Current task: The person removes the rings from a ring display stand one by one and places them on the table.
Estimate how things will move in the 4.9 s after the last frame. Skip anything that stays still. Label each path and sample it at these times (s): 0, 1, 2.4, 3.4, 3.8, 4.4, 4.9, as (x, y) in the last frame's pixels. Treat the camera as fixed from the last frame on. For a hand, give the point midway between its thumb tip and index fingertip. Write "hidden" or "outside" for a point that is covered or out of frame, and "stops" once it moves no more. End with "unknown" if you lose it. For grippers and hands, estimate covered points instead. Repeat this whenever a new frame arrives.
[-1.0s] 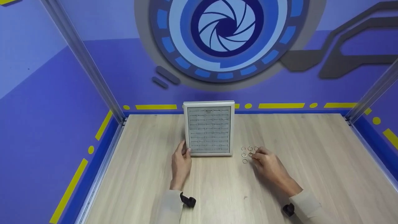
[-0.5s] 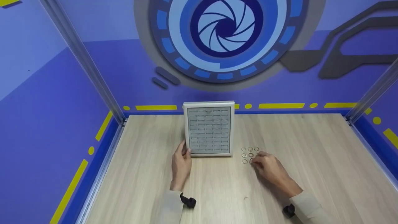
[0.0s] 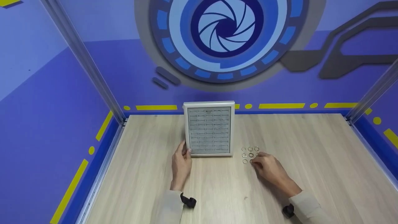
right hand: (255, 165) (255, 161) (235, 133) (215, 116) (210, 115) stops

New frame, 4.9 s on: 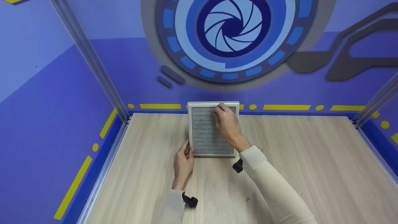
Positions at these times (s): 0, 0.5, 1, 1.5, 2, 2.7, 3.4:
thin silver ring: (212, 112) (212, 112) (215, 113) (222, 122) (236, 132) (253, 147) (261, 156)
right hand: (215, 115) (215, 115) (217, 117) (225, 126) (239, 139) (256, 153) (263, 161)

